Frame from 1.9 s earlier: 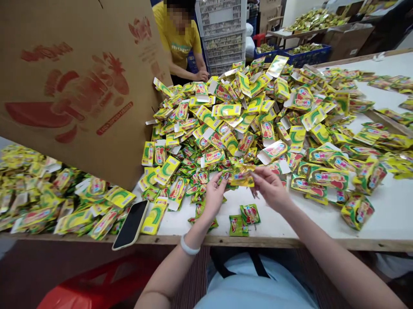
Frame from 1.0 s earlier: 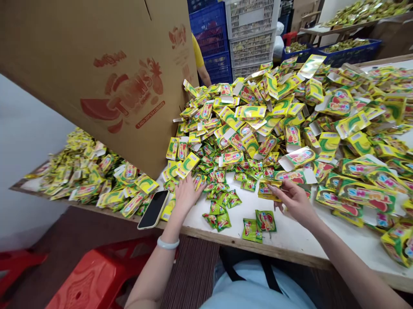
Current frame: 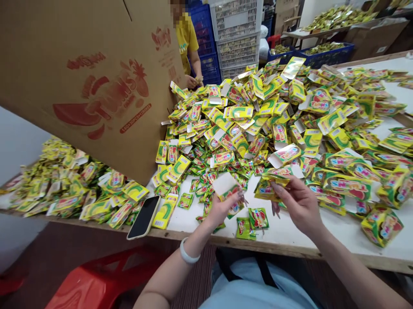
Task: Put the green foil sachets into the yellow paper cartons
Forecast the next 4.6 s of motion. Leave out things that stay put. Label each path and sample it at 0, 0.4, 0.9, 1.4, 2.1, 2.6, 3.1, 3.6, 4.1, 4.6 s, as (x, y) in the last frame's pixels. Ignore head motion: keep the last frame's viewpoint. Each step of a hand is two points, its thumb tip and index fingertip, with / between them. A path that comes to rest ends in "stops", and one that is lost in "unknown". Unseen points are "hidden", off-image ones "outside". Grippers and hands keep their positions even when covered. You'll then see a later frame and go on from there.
bunch of foil sachets: (271, 187) (248, 208) hidden hidden hidden hidden hidden hidden hidden hidden
yellow paper carton: (230, 195) (243, 214) (256, 214) (311, 217) outside outside outside outside hidden hidden
bunch of foil sachets: hidden hidden hidden hidden hidden (245, 181) (253, 181) (275, 175) (266, 173) (287, 169)
yellow paper carton: hidden hidden hidden hidden (261, 156) (261, 156) (261, 156) (262, 156) (248, 157) (254, 179)
left hand: (244, 190)/(242, 191) (259, 225)/(259, 204) (269, 236)/(267, 199) (226, 180)/(226, 175) (238, 188)/(243, 183) (239, 177)/(238, 177) (245, 181)/(245, 175) (260, 161)/(256, 156) (254, 162)/(251, 147) (268, 190)/(264, 186)
right hand: (269, 191)/(267, 187) (260, 209)/(247, 214) (264, 224)/(261, 228) unknown

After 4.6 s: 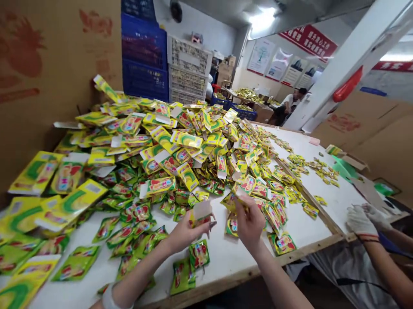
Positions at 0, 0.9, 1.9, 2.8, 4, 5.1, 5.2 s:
yellow paper carton: (201, 215) (211, 234) hidden hidden hidden hidden hidden
bunch of green foil sachets: hidden hidden (202, 201) (200, 203) (243, 242) (249, 237) (247, 236)
yellow paper carton: hidden hidden hidden hidden (245, 218) (220, 254) (219, 256)
left hand: (215, 225)/(210, 221) (221, 251)/(223, 222) (199, 213)/(204, 205) (199, 216)/(199, 196) (225, 233)/(248, 223) (245, 267)/(234, 259) (245, 270)/(233, 261)
right hand: (235, 206)/(231, 204) (219, 244)/(210, 243) (244, 193)/(241, 185) (208, 213)/(203, 207) (251, 238)/(248, 235) (249, 243)/(246, 236) (249, 242)/(244, 237)

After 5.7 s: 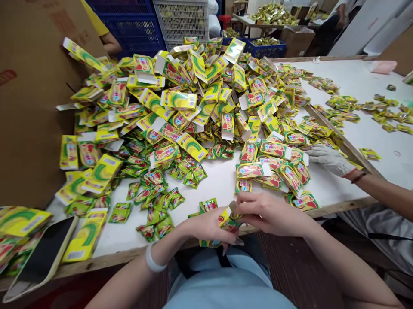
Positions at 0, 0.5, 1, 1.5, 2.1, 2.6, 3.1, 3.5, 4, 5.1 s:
yellow paper carton: (228, 220) (232, 223) (336, 172) (345, 177) stops
green foil sachet: (208, 206) (208, 206) (208, 206) (208, 206) (210, 206) (224, 153) hidden hidden hidden hidden
left hand: (242, 246)/(235, 231) (242, 250)/(239, 230) (249, 202)/(251, 179) (189, 185)/(192, 184) (216, 129)/(219, 120) (213, 110)/(211, 106) unknown
right hand: (241, 218)/(238, 222) (243, 217)/(243, 224) (338, 178)/(333, 184) (260, 192)/(256, 182) (209, 207)/(213, 206) (224, 151)/(224, 153) (220, 172)/(219, 174) (245, 179)/(246, 183) (248, 182)/(251, 183) (244, 186)/(249, 175)

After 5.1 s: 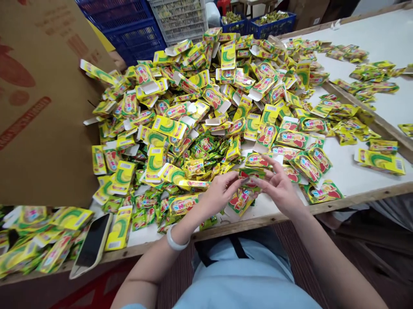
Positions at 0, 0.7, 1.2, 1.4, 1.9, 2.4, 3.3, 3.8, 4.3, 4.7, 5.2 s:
bunch of green foil sachets: (253, 173) (290, 189) (248, 202) (250, 210) hidden hidden hidden hidden hidden hidden hidden
yellow paper carton: (241, 200) (235, 186) (239, 213) (244, 219) (255, 225) (390, 143) (390, 143) (390, 143) (390, 143) (390, 143) hidden
bunch of green foil sachets: hidden hidden hidden hidden hidden (242, 180) (243, 179) (262, 181) (309, 194) (330, 206) (285, 203)
yellow paper carton: (259, 160) (259, 160) (259, 160) (259, 160) (259, 160) (259, 160) (259, 160) (259, 160) (268, 160) (268, 192) (259, 210)
left hand: (245, 181)/(241, 189) (240, 196)/(241, 186) (258, 230)/(255, 196) (256, 231)/(252, 188) (261, 243)/(257, 194) (237, 174)/(243, 163) (230, 177)/(234, 169) (264, 180)/(268, 178) (268, 148)/(262, 144) (280, 204)/(282, 181) (268, 229)/(268, 198)
right hand: (251, 179)/(256, 168) (289, 189)/(288, 184) (253, 205)/(245, 201) (255, 214)/(247, 218) (259, 230)/(251, 239) unknown

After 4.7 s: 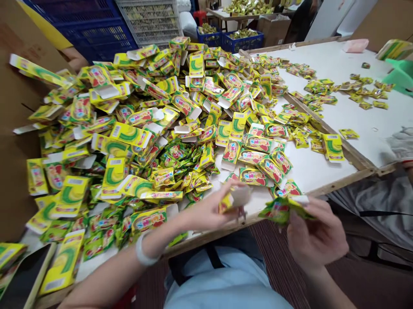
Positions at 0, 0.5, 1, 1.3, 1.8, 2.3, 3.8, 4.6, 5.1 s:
bunch of green foil sachets: (284, 209) (245, 211) (237, 232) (240, 223) hidden hidden hidden hidden hidden
yellow paper carton: (234, 201) (228, 219) (222, 224) (224, 230) (221, 240) (220, 237) hidden hidden hidden
yellow paper carton: (288, 189) (288, 189) (288, 189) (288, 189) (288, 189) (288, 189) (288, 189) (312, 174) hidden
yellow paper carton: hidden (269, 170) (269, 170) (269, 170) (269, 170) (269, 170) (269, 170) (269, 170) (296, 163)
yellow paper carton: hidden (237, 187) (237, 187) (237, 187) (237, 187) (237, 187) (237, 187) (253, 181) (257, 183)
left hand: (242, 212)/(245, 189) (234, 239)/(236, 206) (235, 243)/(238, 217) (234, 238)/(234, 234) (230, 250)/(234, 241) (229, 259)/(232, 238) (246, 200)/(249, 170) (243, 190)/(247, 175) (244, 196)/(249, 179)
right hand: (289, 210)/(299, 206) (256, 217)/(244, 213) (245, 231)/(234, 230) (248, 225)/(237, 221) (234, 243)/(228, 243) (233, 240)/(228, 243) (302, 173)/(303, 162) (307, 170)/(310, 166) (293, 174)/(290, 156)

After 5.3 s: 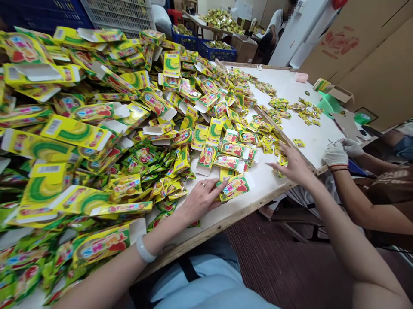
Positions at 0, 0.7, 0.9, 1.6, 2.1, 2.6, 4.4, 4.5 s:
yellow paper carton: (235, 187) (275, 187) (274, 177) (273, 174) (275, 177) hidden hidden hidden
bunch of yellow paper cartons: (230, 157) (230, 157) (230, 157) (228, 160) (228, 161) (271, 151) (286, 154) (286, 154)
right hand: (269, 163)/(274, 146) (287, 167)/(291, 154) (280, 185)/(285, 173) (274, 163)/(290, 150) (225, 175)/(227, 147) (259, 166)/(259, 150) (246, 144)/(247, 138) (251, 131)/(251, 125)

